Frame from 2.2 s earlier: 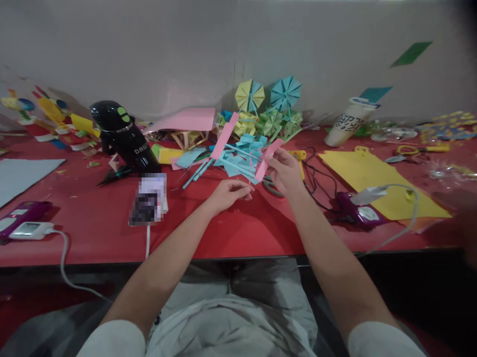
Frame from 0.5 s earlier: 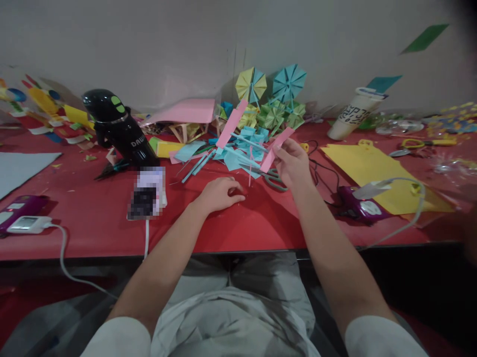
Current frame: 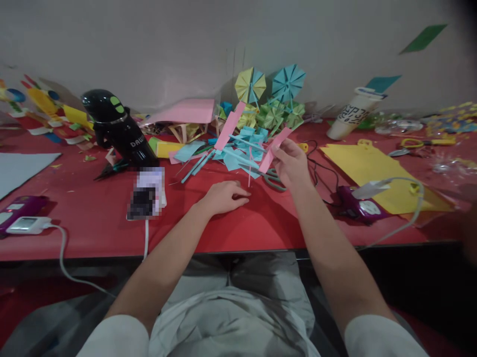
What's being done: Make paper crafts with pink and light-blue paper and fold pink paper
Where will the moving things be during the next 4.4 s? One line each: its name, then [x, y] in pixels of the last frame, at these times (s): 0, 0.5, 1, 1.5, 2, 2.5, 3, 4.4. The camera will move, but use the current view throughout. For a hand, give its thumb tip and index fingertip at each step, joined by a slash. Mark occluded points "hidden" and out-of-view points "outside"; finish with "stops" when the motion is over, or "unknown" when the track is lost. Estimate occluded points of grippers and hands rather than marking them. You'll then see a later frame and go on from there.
left hand: [247, 200]/[249, 197] [247, 198]/[246, 200] [246, 199]/[249, 196] [240, 199]/[244, 200] [242, 196]/[242, 195] [235, 178]/[231, 185] [184, 153]/[192, 161] [204, 154]/[203, 146]

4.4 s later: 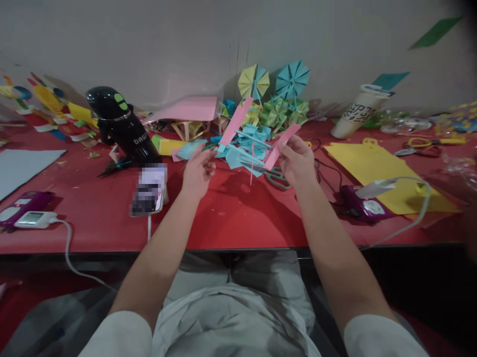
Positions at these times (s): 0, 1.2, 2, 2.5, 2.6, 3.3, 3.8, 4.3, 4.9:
pink paper frame with light-blue rods: [257, 137] [257, 137] [253, 131] [201, 107] [193, 103] stops
left hand: [207, 151]/[205, 143] [234, 170]/[225, 179] [237, 175]/[232, 186] [233, 176]/[234, 185] [232, 176]/[235, 179] [230, 165]/[229, 157] [230, 167]/[233, 159] [227, 160]/[231, 155] [216, 149]/[231, 148]
right hand: [279, 143]/[282, 137] [278, 144]/[281, 137] [276, 136]/[280, 127] unknown

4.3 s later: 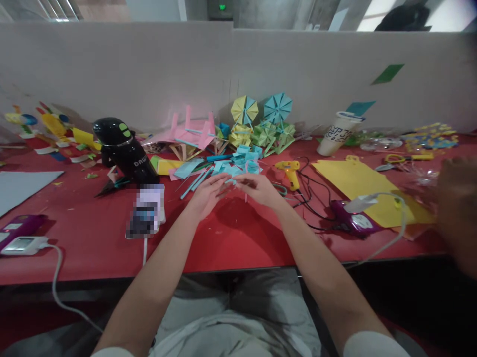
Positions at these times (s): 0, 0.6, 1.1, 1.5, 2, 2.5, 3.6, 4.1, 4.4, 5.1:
left hand: [223, 180]/[227, 175] [212, 171]/[227, 168] [219, 178]/[220, 178] [218, 185]/[220, 171] [218, 175]/[231, 170] [220, 179]/[223, 178] [238, 183]/[231, 184] [225, 179]/[224, 185] [232, 193]/[229, 190] [216, 196]/[227, 193]
right hand: [237, 182]/[239, 186] [236, 181]/[241, 188] [263, 161]/[261, 171] [243, 179]/[248, 187] [233, 192]/[226, 183] [265, 163]/[263, 166] [238, 179]/[237, 183] [246, 182]/[245, 185] [246, 181]/[244, 182] [256, 169]/[254, 170]

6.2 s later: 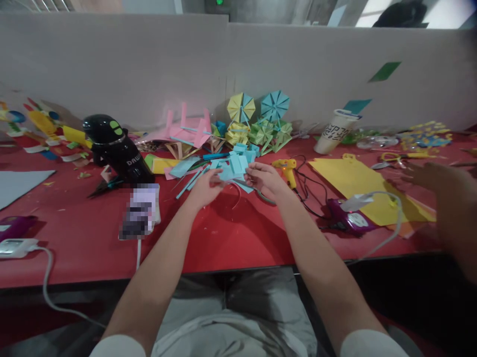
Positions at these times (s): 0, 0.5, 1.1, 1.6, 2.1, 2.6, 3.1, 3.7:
light-blue paper craft with thin pink strips: [233, 174] [230, 175] [231, 177] [226, 180] stops
yellow hot glue gun: [287, 169] [287, 169] [287, 169] [287, 169] [285, 167] [264, 168] [246, 175] [246, 174]
left hand: [224, 183]/[225, 173] [214, 181]/[214, 167] [226, 181]/[225, 169] [218, 184]/[221, 177] [224, 186]/[221, 173] [224, 190]/[220, 175] stops
right hand: [245, 170]/[249, 170] [251, 166]/[255, 165] [231, 186]/[240, 183] [285, 157]/[288, 150] [280, 176]/[285, 175] [256, 180]/[259, 180] [239, 184]/[239, 182] [243, 185]/[239, 183]

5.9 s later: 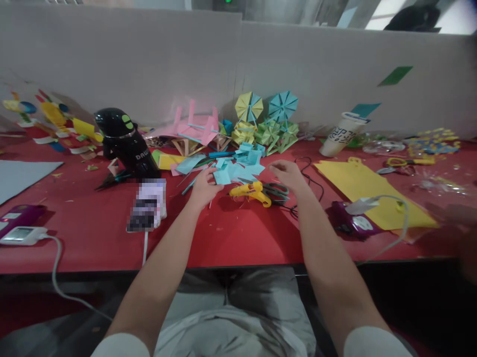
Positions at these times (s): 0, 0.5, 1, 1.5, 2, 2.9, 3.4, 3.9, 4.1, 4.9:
light-blue paper craft with thin pink strips: [224, 176] [222, 177] [222, 177] [223, 175] [224, 174] [234, 168] [236, 172] stops
small folded light-blue paper piece: hidden hidden hidden [269, 159] [268, 166] [251, 170] [245, 171] stops
left hand: [225, 186]/[219, 170] [224, 187]/[219, 171] [223, 187]/[218, 172] [223, 185]/[217, 170] [223, 185]/[218, 170] [232, 177]/[230, 159] [234, 182]/[235, 164] [238, 182]/[238, 161] [238, 182]/[237, 159] [237, 176]/[236, 162]
right hand: [267, 167]/[267, 168] [231, 167]/[224, 164] [233, 163]/[233, 164] [274, 153]/[277, 155] [269, 162]/[275, 159] [252, 169]/[256, 161] [239, 170]/[242, 163] [239, 168]/[241, 163] [238, 168]/[241, 163] [237, 168]/[237, 165]

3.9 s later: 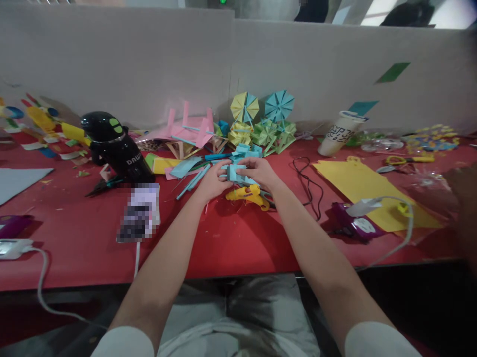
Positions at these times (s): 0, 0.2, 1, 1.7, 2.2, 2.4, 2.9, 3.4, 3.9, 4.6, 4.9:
light-blue paper craft with thin pink strips: [233, 175] [234, 174] [234, 175] [233, 175] [230, 174] [228, 173] [223, 172] [226, 173] [228, 175] stops
yellow hot glue gun: [247, 194] [247, 194] [247, 194] [247, 194] [247, 194] [248, 194] [249, 184] [259, 167] [257, 167] [254, 168] [251, 171]
left hand: [234, 185]/[234, 163] [234, 185]/[233, 162] [233, 180]/[232, 164] [229, 174]/[232, 167] [221, 177]/[222, 164] [221, 179]/[219, 164] [216, 178]/[214, 163] [215, 177]/[211, 170] [221, 180]/[218, 168] [224, 183]/[221, 169] [225, 185]/[223, 171]
right hand: [235, 171]/[238, 166] [234, 171]/[237, 166] [233, 171]/[233, 168] [233, 167]/[233, 164] [272, 190]/[262, 185] [262, 206]/[252, 198] [250, 198]/[247, 192] [252, 179]/[255, 180] [250, 178]/[253, 180] [246, 181]/[251, 180] [244, 182]/[244, 180]

